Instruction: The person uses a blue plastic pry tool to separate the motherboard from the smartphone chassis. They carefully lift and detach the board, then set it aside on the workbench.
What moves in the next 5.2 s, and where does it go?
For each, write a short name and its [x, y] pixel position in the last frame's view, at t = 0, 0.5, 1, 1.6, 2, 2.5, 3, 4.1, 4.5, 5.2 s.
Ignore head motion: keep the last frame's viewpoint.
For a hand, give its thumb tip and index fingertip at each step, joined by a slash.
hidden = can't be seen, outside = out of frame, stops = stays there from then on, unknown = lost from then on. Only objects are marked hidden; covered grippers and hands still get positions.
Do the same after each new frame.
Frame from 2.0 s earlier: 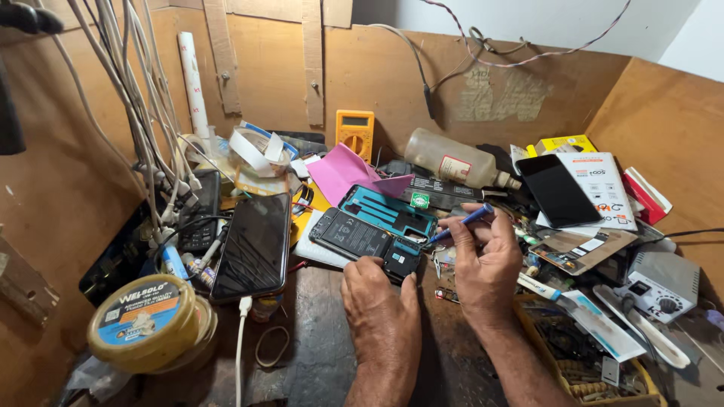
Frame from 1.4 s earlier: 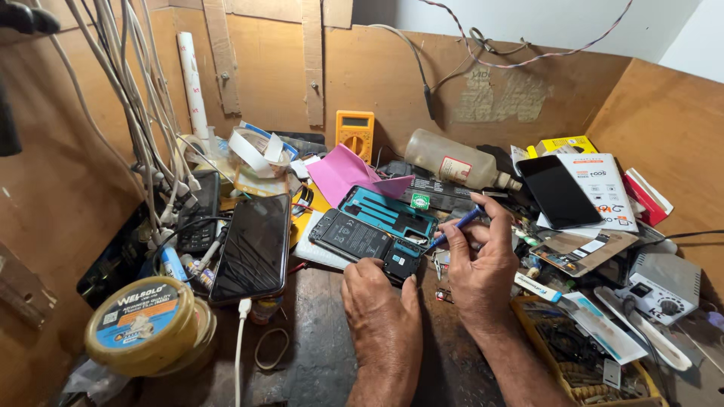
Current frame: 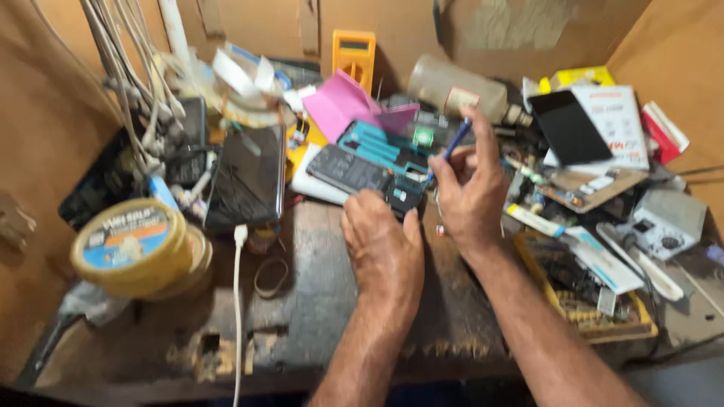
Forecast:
blue precision screwdriver: [451, 148] [453, 159] [459, 160] [453, 163] [449, 163] [481, 153] [436, 188] [440, 202] stops
left hand: [412, 213]/[381, 204] [410, 220]/[378, 205] [410, 222]/[377, 202] [412, 223]/[379, 203] [412, 223]/[380, 203] [412, 223]/[379, 203] [412, 221]/[378, 202] [412, 218]/[376, 199] [411, 217]/[375, 199] [387, 200]/[378, 206]
right hand: [433, 160]/[469, 108] [441, 165]/[474, 117] [451, 167]/[487, 122] [441, 170]/[476, 122] [433, 173]/[467, 126] [469, 164]/[503, 125] [448, 185]/[455, 166] [418, 229]/[414, 175] [420, 223]/[415, 177] [403, 221]/[412, 181]

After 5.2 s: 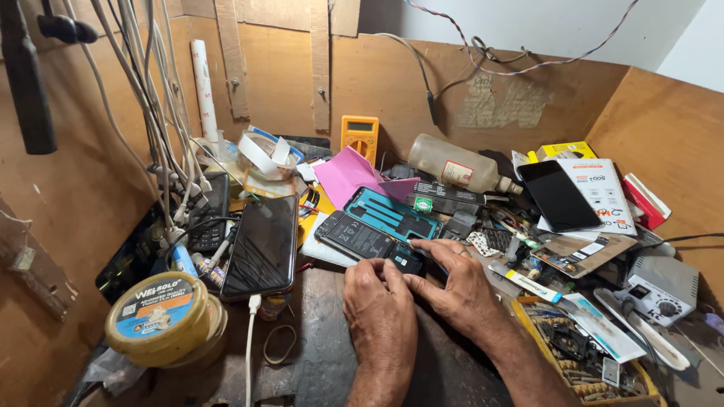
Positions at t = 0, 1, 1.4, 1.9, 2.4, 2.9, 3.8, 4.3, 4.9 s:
blue precision screwdriver: [439, 268] hidden hidden hidden [434, 265] [426, 257] [465, 238] [459, 232] [456, 227]
left hand: [391, 263]/[382, 268] [383, 263]/[366, 245] [382, 265]/[372, 248] [383, 265]/[376, 262] [387, 268]/[376, 265] [409, 289]/[374, 258] [398, 288]/[364, 260] stops
right hand: [407, 283]/[414, 244] [406, 271]/[413, 243] [407, 270]/[418, 240] [401, 280]/[419, 235] [401, 288]/[421, 234] [428, 270]/[436, 257] [464, 230]/[465, 227] [454, 231]/[474, 215] [450, 224]/[479, 186]

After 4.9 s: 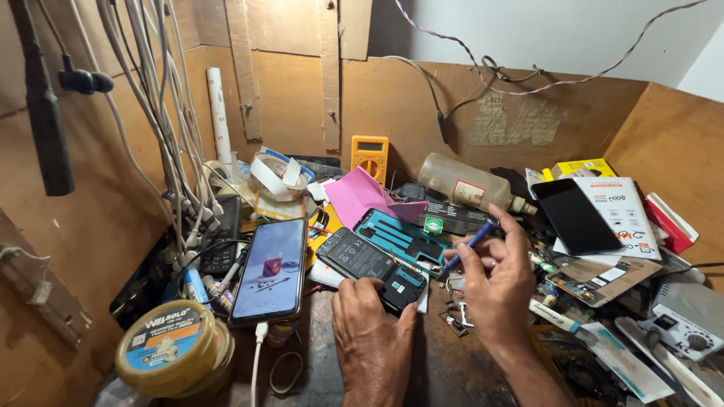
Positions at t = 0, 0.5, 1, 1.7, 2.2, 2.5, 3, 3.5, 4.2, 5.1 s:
blue precision screwdriver: [468, 246] [466, 249] [457, 250] [459, 250] [457, 247] [456, 248] [453, 246] [448, 247] [454, 249] [453, 252]
right hand: [462, 243]/[491, 205] [459, 246]/[484, 214] [451, 248]/[474, 217] [451, 246]/[474, 216] [449, 253]/[470, 214] [443, 248]/[466, 206] [450, 254]/[470, 212] [431, 256]/[458, 213] [439, 261]/[471, 214] [439, 260]/[467, 217]

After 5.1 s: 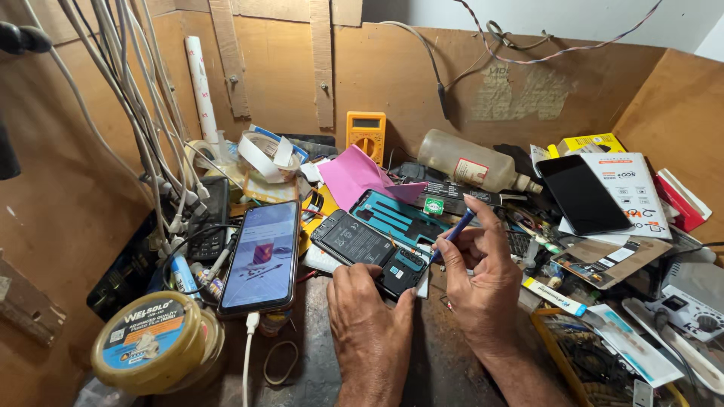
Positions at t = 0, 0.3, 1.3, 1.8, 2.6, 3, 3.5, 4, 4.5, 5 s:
blue precision screwdriver: [454, 234] [453, 234] [440, 234] [443, 231] [443, 230] [434, 230] [476, 224] [464, 230] [463, 228] [452, 227]
right hand: [440, 242]/[469, 196] [439, 243]/[468, 198] [424, 251]/[448, 198] [424, 244]/[446, 198] [434, 236]/[458, 193] [420, 241]/[442, 197] [470, 223]/[500, 187] [455, 233]/[481, 195] [453, 232]/[478, 195] [439, 237]/[467, 187]

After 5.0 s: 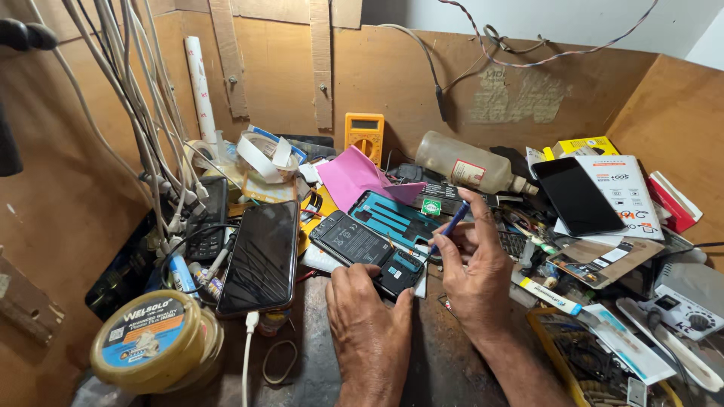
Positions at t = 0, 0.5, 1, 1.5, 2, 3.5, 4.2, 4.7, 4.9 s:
blue precision screwdriver: [449, 228] [466, 226] [445, 239] [435, 252] [437, 252] [431, 255] [457, 239] [477, 221] [460, 235]
right hand: [436, 238]/[464, 188] [458, 236]/[481, 199] [435, 253]/[440, 243] [421, 255]/[427, 251] [418, 256]/[424, 249] [414, 261]/[421, 254] [441, 238]/[442, 239] [459, 230]/[455, 225] [449, 233]/[457, 223]

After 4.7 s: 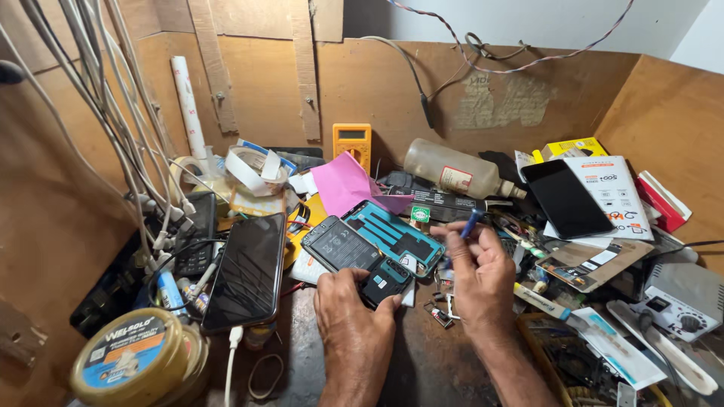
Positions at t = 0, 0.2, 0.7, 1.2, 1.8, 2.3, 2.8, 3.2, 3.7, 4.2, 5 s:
blue precision screwdriver: [468, 226] [452, 240] [447, 240] [443, 240] [432, 240] [433, 236] [436, 220] [435, 222] [437, 228] stops
left hand: [397, 301]/[361, 271] [397, 303]/[362, 274] [398, 302]/[362, 271] [399, 300]/[363, 271] [399, 300]/[365, 271] [399, 297]/[365, 270] [399, 289]/[367, 264] [400, 286]/[365, 259] [401, 291]/[368, 265] stops
right hand: [451, 235]/[447, 230] [440, 239]/[448, 229] [435, 240]/[462, 205] [431, 242]/[453, 207] [419, 245]/[437, 207] [421, 249]/[440, 201] [414, 239]/[447, 188] [417, 234]/[448, 183] [420, 238]/[448, 188] [419, 237]/[445, 194] [421, 232]/[443, 195]

